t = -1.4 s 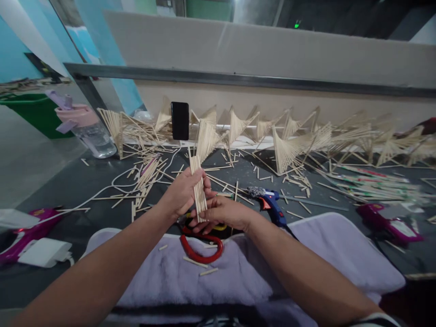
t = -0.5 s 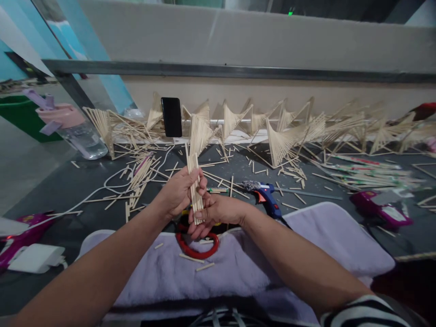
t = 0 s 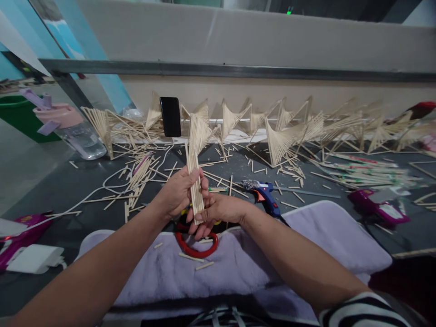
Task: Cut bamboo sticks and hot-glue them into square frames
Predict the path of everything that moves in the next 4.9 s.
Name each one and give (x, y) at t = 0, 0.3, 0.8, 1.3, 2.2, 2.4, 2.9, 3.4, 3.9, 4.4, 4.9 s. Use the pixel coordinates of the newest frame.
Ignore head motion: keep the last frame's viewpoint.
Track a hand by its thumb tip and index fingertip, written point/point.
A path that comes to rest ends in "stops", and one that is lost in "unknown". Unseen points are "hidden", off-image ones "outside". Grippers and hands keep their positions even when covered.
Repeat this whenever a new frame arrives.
bundle of bamboo sticks: (196, 190) (196, 189) (195, 189) (187, 197) (189, 196) (190, 196) (179, 186) (181, 192) (196, 209) (221, 178) (220, 185)
left hand: (202, 172)/(203, 175) (201, 172)/(203, 175) (200, 170)/(202, 172) (189, 164)/(194, 165) (192, 165)/(199, 161) (194, 165)/(202, 167) (188, 160)/(190, 168) (193, 166)/(196, 177) (219, 191)/(211, 203) (212, 196)/(215, 200) (210, 215)/(217, 213)
right hand: (197, 220)/(190, 220) (196, 219)/(190, 222) (194, 219)/(189, 223) (188, 229)/(185, 232) (188, 229)/(184, 233) (188, 227)/(183, 232) (194, 213)/(186, 212) (194, 212)/(189, 209) (209, 178)/(194, 181) (239, 151)/(234, 152) (233, 155)/(229, 158)

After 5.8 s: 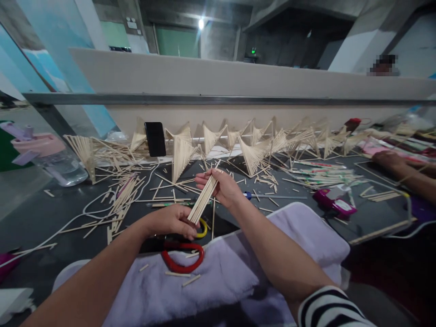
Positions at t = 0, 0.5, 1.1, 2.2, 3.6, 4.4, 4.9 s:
bundle of bamboo sticks: (202, 200) (194, 212) (194, 213) (195, 214) (205, 194) stops
left hand: (195, 236)/(199, 229) (200, 206)/(202, 216) (202, 209)/(201, 219) (201, 216)/(206, 219) (203, 230)/(205, 226) (203, 224)/(200, 224) (203, 225)/(197, 223)
right hand: (211, 170)/(208, 173) (199, 180)/(195, 188) (198, 182)/(190, 184) (197, 183)/(196, 191) (204, 178)/(199, 183) stops

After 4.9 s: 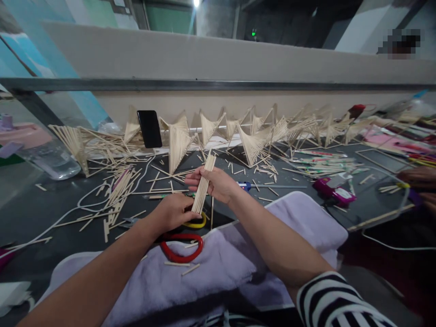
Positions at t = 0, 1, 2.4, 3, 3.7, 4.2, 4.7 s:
bundle of bamboo sticks: (204, 184) (206, 182) (188, 206) (181, 215) (132, 216) (120, 203) (140, 213)
scissors with red and yellow handles: (176, 233) (176, 233) (176, 233) (176, 233) (172, 235) (200, 172) hidden
left hand: (201, 216)/(195, 214) (200, 215)/(194, 212) (186, 185)/(196, 182) (185, 185)/(192, 193) (155, 182)/(152, 195) (144, 171)/(141, 183) (163, 186)/(159, 200)
right hand: (200, 170)/(197, 173) (203, 168)/(200, 171) (181, 192)/(176, 196) (173, 207)/(167, 212) (179, 242)/(169, 219) (191, 188)/(187, 181) unknown

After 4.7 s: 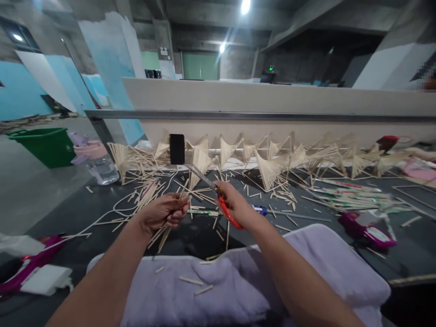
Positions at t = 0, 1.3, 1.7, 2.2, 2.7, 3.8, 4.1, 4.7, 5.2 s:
bundle of bamboo sticks: (170, 221) (170, 236) (169, 237) (166, 235) (169, 234) stops
left hand: (190, 200)/(185, 211) (193, 216)/(189, 228) (193, 219)/(187, 231) (188, 214)/(182, 226) (192, 212)/(184, 224) (193, 211)/(184, 224) (192, 212)/(186, 224) (194, 215)/(189, 226) (195, 218)/(188, 229)

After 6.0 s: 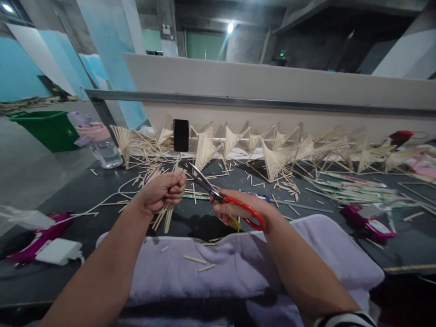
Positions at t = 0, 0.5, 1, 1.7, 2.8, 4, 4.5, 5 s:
bundle of bamboo sticks: (169, 200) (174, 190) (202, 204) (202, 208) (204, 202) (221, 185) (224, 180) (221, 182)
scissors with red and yellow handles: (220, 197) (206, 226) (210, 229) stops
left hand: (184, 175)/(181, 184) (172, 162)/(173, 168) (201, 180)/(203, 184) (195, 179)/(201, 170) (204, 185)/(210, 180) (197, 182)/(208, 183) (209, 187)/(218, 181) (213, 210)/(217, 201)
right hand: (217, 209)/(212, 204) (210, 225)/(204, 207) (195, 212)/(195, 215) (202, 212)/(193, 220) (203, 205)/(196, 212) (212, 186)/(207, 187) (219, 177)/(216, 178) (215, 182)/(212, 185)

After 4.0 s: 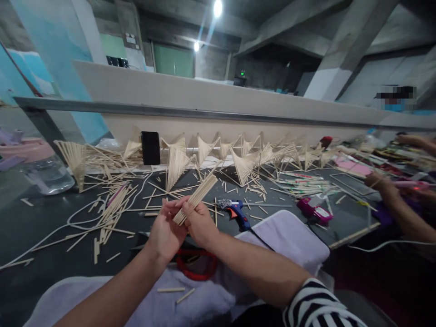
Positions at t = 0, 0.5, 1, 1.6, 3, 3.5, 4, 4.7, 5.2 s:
bundle of bamboo sticks: (195, 200) (198, 194) (195, 197) (194, 198) (185, 206) (176, 215) (147, 211) (135, 224) (142, 226)
scissors with red and yellow handles: (185, 252) (185, 252) (185, 252) (185, 252) (185, 252) (185, 252) (185, 252) (184, 235) (207, 182)
left hand: (170, 200)/(182, 199) (183, 204)/(193, 196) (190, 228)/(193, 216) (190, 227)/(191, 217) (179, 208)/(187, 196) (176, 201)/(183, 200) (149, 188)/(152, 194) (145, 194)/(148, 204) (155, 197)/(157, 209)
right hand: (185, 203)/(180, 204) (193, 192)/(190, 193) (189, 198)/(186, 201) (188, 198)/(185, 202) (181, 216)/(176, 218) (167, 235)/(163, 226) (180, 230)/(177, 224) (195, 218)/(192, 214) (214, 193)/(201, 182)

